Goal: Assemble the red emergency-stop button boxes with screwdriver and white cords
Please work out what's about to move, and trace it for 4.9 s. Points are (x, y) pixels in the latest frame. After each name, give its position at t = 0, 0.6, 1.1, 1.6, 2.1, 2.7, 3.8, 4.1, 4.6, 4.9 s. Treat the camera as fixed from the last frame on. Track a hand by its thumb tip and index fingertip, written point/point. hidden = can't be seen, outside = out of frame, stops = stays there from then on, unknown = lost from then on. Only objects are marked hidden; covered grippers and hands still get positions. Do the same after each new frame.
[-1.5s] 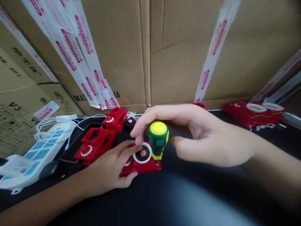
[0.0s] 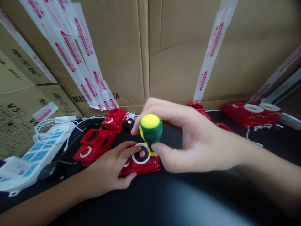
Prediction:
green and yellow screwdriver: (151, 133) (152, 114) (167, 113) (143, 142) (170, 101) (185, 179) (187, 131) (193, 124) (193, 130) (189, 132)
red button box with white ring and black disc: (140, 160) (141, 159) (140, 159) (139, 163) (141, 161) (150, 171) (148, 166) (150, 170) stops
left hand: (130, 170)/(141, 148) (129, 158)/(133, 161) (129, 159)/(128, 165) (129, 161)/(129, 160) (128, 167)/(137, 155) (127, 173)/(144, 162) (136, 174)/(142, 153) (137, 181)/(142, 163) stops
right hand: (155, 147)/(140, 138) (145, 109)/(151, 104) (148, 95)/(158, 108) (135, 151)/(138, 151) (166, 106)/(167, 101) (192, 185)/(179, 186) (185, 138)/(177, 129) (190, 126)/(190, 114) (191, 127)/(196, 119) (187, 133)/(191, 122)

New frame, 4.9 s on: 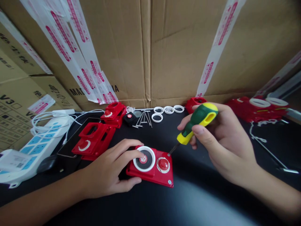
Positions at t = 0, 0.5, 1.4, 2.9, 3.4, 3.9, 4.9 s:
green and yellow screwdriver: (194, 126) (201, 132) (204, 139) (209, 141) (182, 130) (184, 125) (180, 129)
right hand: (191, 126)/(196, 115) (206, 129)/(195, 116) (198, 146)/(222, 133) (199, 149)/(217, 127) (176, 152)/(192, 126) (189, 135)/(175, 131) (191, 128)/(168, 129)

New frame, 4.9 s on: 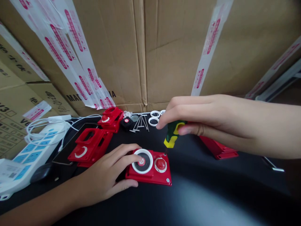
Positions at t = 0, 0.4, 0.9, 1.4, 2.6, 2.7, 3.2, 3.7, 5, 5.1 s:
green and yellow screwdriver: (173, 134) (178, 128) (175, 128) (174, 130) (178, 132) (179, 131) (176, 131) hidden (184, 128) (184, 129)
right hand: (182, 133)/(162, 134) (159, 127)/(188, 124) (160, 130)/(188, 122) (169, 138)/(173, 135) (170, 134)/(173, 128) (159, 132)/(187, 125) (164, 138)/(190, 129) unknown

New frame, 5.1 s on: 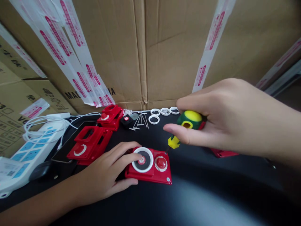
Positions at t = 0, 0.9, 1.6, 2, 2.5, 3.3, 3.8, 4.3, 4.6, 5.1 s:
green and yellow screwdriver: (185, 127) (178, 128) (178, 127) (181, 126) (178, 127) (187, 133) (184, 126) (179, 121) (178, 120) (210, 113)
right hand: (161, 128)/(205, 124) (175, 131)/(196, 127) (157, 125)/(155, 113) (170, 128)/(167, 117) (177, 133)/(160, 119) (186, 146)/(167, 133) (171, 132)/(170, 122) (182, 126)/(159, 117) (183, 124)/(159, 112) (198, 95)/(185, 79)

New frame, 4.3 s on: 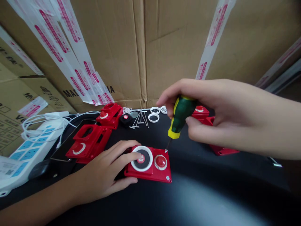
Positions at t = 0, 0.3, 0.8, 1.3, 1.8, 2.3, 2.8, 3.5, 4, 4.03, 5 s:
green and yellow screwdriver: (179, 118) (178, 118) (211, 110) (178, 148) (175, 151) (177, 149) (167, 98) (178, 121) (170, 133) (171, 132) (171, 124)
red button box with white ring and black disc: (149, 164) (149, 164) (149, 164) (149, 164) (148, 164) (149, 166) (149, 166) (146, 154) (145, 153) (145, 153) (143, 151)
left hand: (133, 172)/(141, 157) (133, 172)/(141, 157) (133, 171)/(140, 158) (134, 172)/(140, 156) (135, 173)/(141, 157) (136, 176)/(140, 159) (135, 180)/(140, 160) (133, 166)/(137, 148) (132, 165)/(137, 149) (132, 165)/(137, 149) (131, 162)/(136, 146)
right hand: (182, 123)/(159, 114) (183, 122)/(159, 109) (199, 92)/(186, 75) (165, 157)/(164, 154) (166, 155)/(169, 157) (169, 148)/(165, 150) (158, 102)/(159, 98) (179, 85)/(193, 101) (167, 100)/(187, 124) (166, 100)/(185, 124) (169, 94)/(178, 105)

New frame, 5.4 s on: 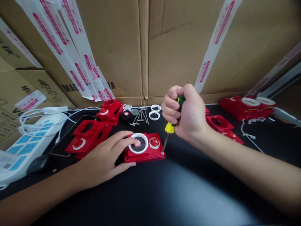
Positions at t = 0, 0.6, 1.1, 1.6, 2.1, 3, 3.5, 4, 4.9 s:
green and yellow screwdriver: (173, 118) (173, 135) (177, 126) (177, 127) (176, 126) (171, 129) (174, 127) (173, 126) (181, 126)
right hand: (172, 87)/(180, 97) (159, 110)/(175, 133) (156, 120)/(174, 126) (169, 139)/(170, 130) (162, 138)/(170, 126) (167, 139)/(161, 130) (168, 140)/(159, 128) (161, 133)/(159, 118) (160, 129)/(167, 116)

